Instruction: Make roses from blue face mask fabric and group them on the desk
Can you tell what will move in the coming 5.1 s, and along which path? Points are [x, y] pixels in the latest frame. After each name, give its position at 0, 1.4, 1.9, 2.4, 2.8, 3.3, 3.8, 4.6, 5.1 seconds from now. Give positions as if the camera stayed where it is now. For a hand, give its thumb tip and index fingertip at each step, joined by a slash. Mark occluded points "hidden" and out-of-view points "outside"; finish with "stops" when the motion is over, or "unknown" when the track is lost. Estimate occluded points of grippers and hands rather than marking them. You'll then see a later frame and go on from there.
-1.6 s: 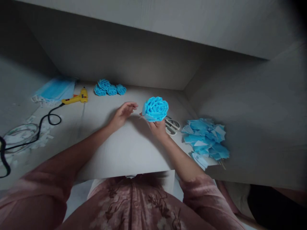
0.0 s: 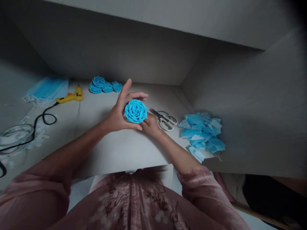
blue fabric rose on a wooden stick: [136, 112] [140, 109] [135, 114] [136, 109] [136, 108] [134, 110] [134, 105] [135, 104] [137, 103]
left hand: [141, 134]/[131, 81] [136, 132]/[133, 79] [144, 128]/[142, 86] [139, 134]/[130, 78] [142, 130]/[136, 78] [140, 130]/[133, 77] [140, 125]/[129, 76] unknown
right hand: [136, 117]/[135, 122] [137, 116]/[135, 119] [134, 118]/[131, 119] [136, 116]/[134, 115] [135, 117]/[135, 119] stops

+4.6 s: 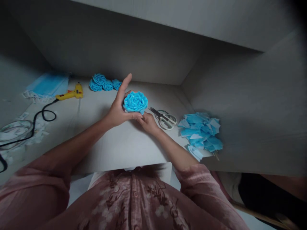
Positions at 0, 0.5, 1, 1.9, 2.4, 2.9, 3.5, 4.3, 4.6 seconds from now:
blue fabric rose on a wooden stick: [135, 103] [138, 101] [132, 100] [132, 102] [144, 89] [150, 88] [159, 94] [161, 96] [160, 97]
right hand: [134, 117]/[133, 117] [133, 117]/[133, 118] [132, 118]/[130, 116] [132, 117]/[132, 117] [136, 112]/[133, 114] [145, 105]/[138, 103] [144, 105]/[141, 103] [142, 106]/[142, 107] [141, 106]/[141, 107]

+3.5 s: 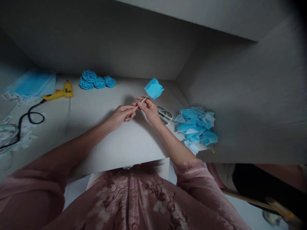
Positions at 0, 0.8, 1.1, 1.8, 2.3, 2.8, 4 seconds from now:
blue fabric rose on a wooden stick: [153, 89] [156, 92] [154, 93] [154, 92] [153, 87] [153, 99] [147, 105]
left hand: [139, 109]/[134, 115] [138, 109]/[132, 116] [138, 109]/[133, 116] [136, 109]/[134, 114] [134, 106]/[133, 112] [128, 107]/[129, 111] [119, 102]/[122, 103]
right hand: [137, 102]/[135, 99] [136, 103]/[136, 104] [135, 103]/[136, 104] [136, 103]/[135, 103] [137, 100]/[136, 100] [134, 105]/[131, 110] unknown

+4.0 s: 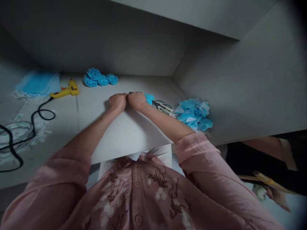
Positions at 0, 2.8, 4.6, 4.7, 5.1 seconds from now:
blue fabric rose on a wooden stick: [149, 99] [128, 110] [120, 97] [121, 96] [132, 84]
left hand: [124, 97]/[125, 99] [96, 103]/[103, 103] [116, 92]/[119, 89] [117, 91]/[120, 90] [119, 94]/[120, 97]

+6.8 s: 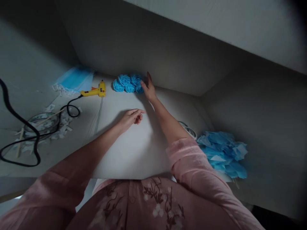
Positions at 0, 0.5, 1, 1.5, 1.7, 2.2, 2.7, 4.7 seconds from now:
left hand: [143, 110]/[144, 113] [143, 110]/[145, 113] [130, 103]/[130, 96] [123, 92]/[117, 86] [127, 93]/[124, 87] [128, 91]/[126, 88] [131, 94]/[130, 94] unknown

